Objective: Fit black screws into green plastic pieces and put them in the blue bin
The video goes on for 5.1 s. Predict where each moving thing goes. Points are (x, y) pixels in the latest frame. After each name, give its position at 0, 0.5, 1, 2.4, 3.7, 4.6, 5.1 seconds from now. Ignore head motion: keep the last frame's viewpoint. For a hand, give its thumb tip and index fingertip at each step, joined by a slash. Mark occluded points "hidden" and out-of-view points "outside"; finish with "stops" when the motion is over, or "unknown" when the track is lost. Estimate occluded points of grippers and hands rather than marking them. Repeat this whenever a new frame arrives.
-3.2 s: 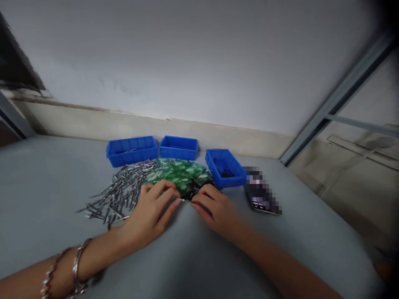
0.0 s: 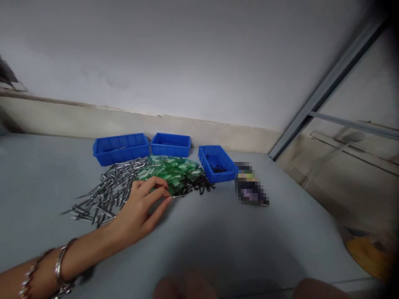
silver metal pin: (176, 197) (176, 197) (175, 197) (178, 202) (177, 197) (177, 197) (144, 153)
left hand: (166, 197)/(170, 200) (165, 198)/(169, 201) (165, 199)/(170, 200) (165, 202)/(173, 203) (166, 196)/(171, 199) (166, 196)/(172, 198) (138, 156)/(137, 157)

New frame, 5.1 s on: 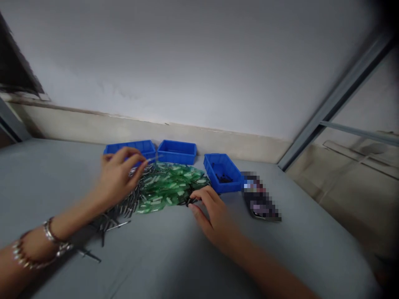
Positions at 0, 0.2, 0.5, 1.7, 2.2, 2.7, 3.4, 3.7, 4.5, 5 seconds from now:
black screw: hidden hidden hidden hidden hidden (200, 197) (199, 200) (184, 210) (182, 207) (182, 211)
left hand: (146, 164)/(145, 164) (116, 147)/(111, 151) (117, 152)/(112, 155) (162, 210)/(159, 212) (168, 210)/(166, 213) (169, 212)/(168, 215) (172, 210)/(176, 206) (175, 215)/(183, 210) (175, 211)/(178, 215) (175, 214)/(180, 215)
right hand: (193, 205)/(189, 201) (192, 209)/(186, 206) (191, 211)/(184, 207) (199, 204)/(197, 193) (202, 202)/(195, 195) (206, 198)/(195, 196) (201, 199)/(192, 199) (190, 213)/(183, 215) (184, 215)/(182, 207) (187, 213)/(183, 214)

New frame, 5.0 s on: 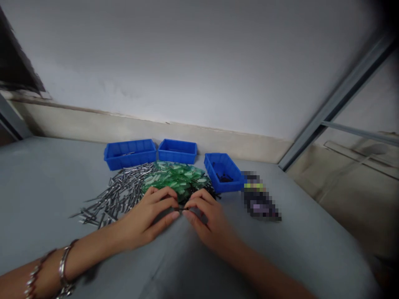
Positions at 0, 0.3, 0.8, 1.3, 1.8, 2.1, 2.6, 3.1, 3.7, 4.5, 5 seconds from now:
black screw: (182, 209) (181, 210) (182, 210) (182, 213) (180, 215) (181, 214) (181, 214) (181, 214) (181, 214) (214, 181) hidden
left hand: (175, 212)/(180, 214) (174, 211)/(179, 220) (173, 211)/(179, 217) (174, 217)/(177, 217) (174, 216)/(173, 224) (174, 216)/(172, 225) (174, 216)/(174, 223) (173, 215)/(177, 220) (174, 215)/(176, 218) (167, 202)/(173, 204) (166, 202)/(174, 202)
right hand: (187, 212)/(184, 212) (187, 212)/(182, 211) (182, 213)/(181, 206) (187, 211)/(183, 217) (186, 211)/(183, 217) (186, 212)/(182, 218) (187, 212)/(182, 215) (187, 213)/(181, 214) (186, 213)/(180, 213) (215, 183)/(212, 181) (230, 172)/(232, 167)

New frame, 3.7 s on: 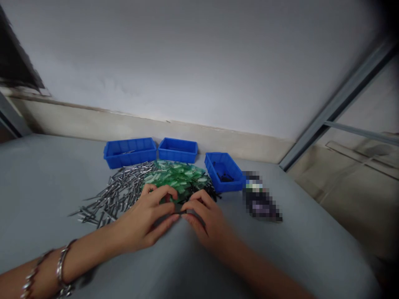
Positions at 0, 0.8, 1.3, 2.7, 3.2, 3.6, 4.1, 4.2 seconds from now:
black screw: (181, 213) (215, 180) hidden hidden hidden hidden hidden hidden
black screw: hidden hidden hidden hidden hidden (203, 193) (183, 214) (182, 214)
left hand: (174, 214)/(176, 218) (167, 201)/(173, 203) (166, 202)/(174, 201) (168, 202)/(174, 203) (169, 204)/(174, 203) (170, 203)/(175, 203) (174, 213)/(184, 211) (174, 214)/(183, 213)
right hand: (187, 213)/(180, 213) (215, 182)/(213, 180) (231, 172)/(233, 166) (207, 199)/(205, 199) (207, 196)/(206, 199) (204, 190)/(206, 196) (186, 214)/(187, 217) (186, 216)/(187, 218)

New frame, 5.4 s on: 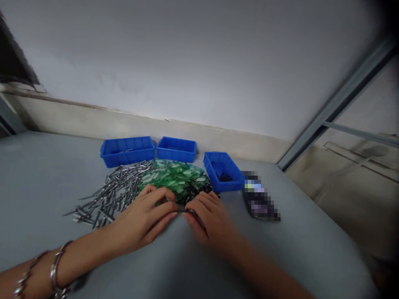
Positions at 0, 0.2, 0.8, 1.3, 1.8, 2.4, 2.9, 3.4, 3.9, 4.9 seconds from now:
black screw: (183, 211) (182, 211) (182, 211) (179, 214) (180, 215) (179, 216) (180, 214) (180, 214) (181, 213) (218, 179)
left hand: (171, 212)/(178, 212) (172, 213)/(180, 206) (169, 211)/(174, 216) (172, 219)/(174, 220) (171, 216)/(173, 222) (171, 218)/(171, 222) (169, 216)/(172, 221) (170, 215)/(173, 219) (168, 213)/(175, 215) (172, 208)/(179, 203)
right hand: (186, 211)/(186, 215) (186, 211)/(186, 214) (182, 214)/(184, 209) (183, 214)/(184, 217) (180, 216)/(182, 213) (181, 214)/(182, 218) (183, 214)/(183, 217) (184, 215)/(182, 220) (182, 218)/(182, 217) (214, 179)/(216, 181)

